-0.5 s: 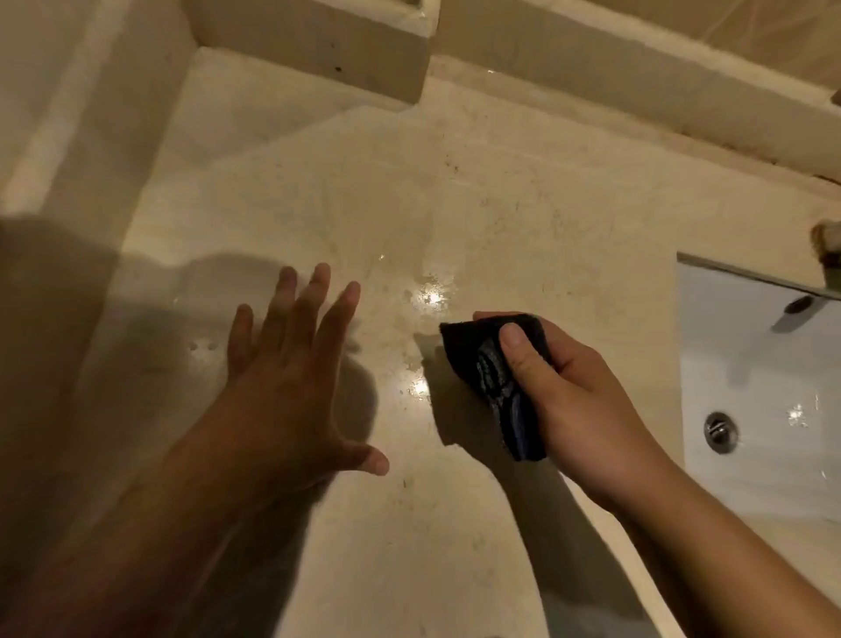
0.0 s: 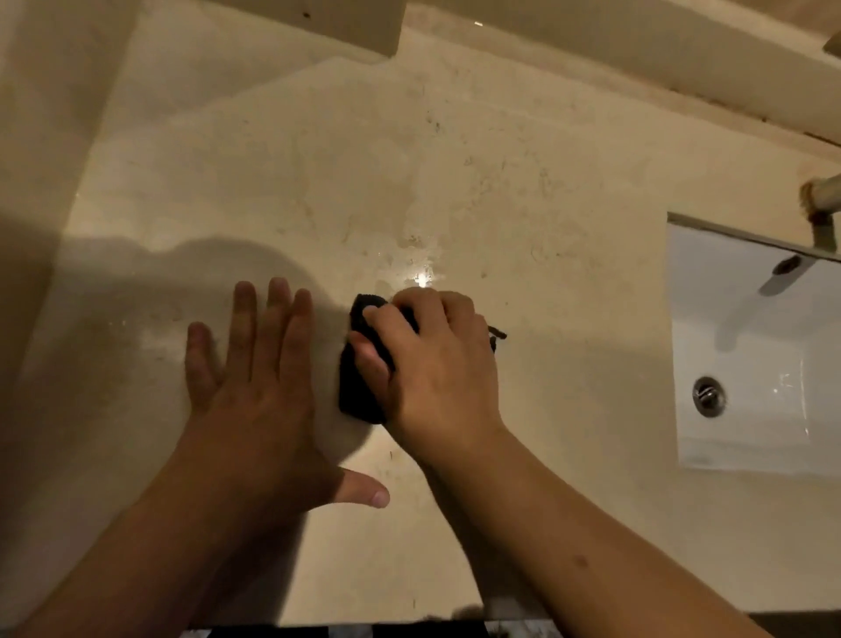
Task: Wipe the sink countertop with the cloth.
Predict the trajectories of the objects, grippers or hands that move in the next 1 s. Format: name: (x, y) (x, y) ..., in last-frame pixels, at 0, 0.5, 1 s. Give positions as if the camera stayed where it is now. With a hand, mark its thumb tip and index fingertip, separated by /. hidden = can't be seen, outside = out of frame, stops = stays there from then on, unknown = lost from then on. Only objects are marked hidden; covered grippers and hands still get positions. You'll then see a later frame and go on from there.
dark cloth: (388, 355) (535, 367) (558, 389)
left hand: (397, 496)/(303, 300) (434, 544)/(334, 326) (453, 547)/(371, 351)
right hand: (365, 331)/(381, 314) (548, 330)/(542, 328) (559, 365)/(564, 354)

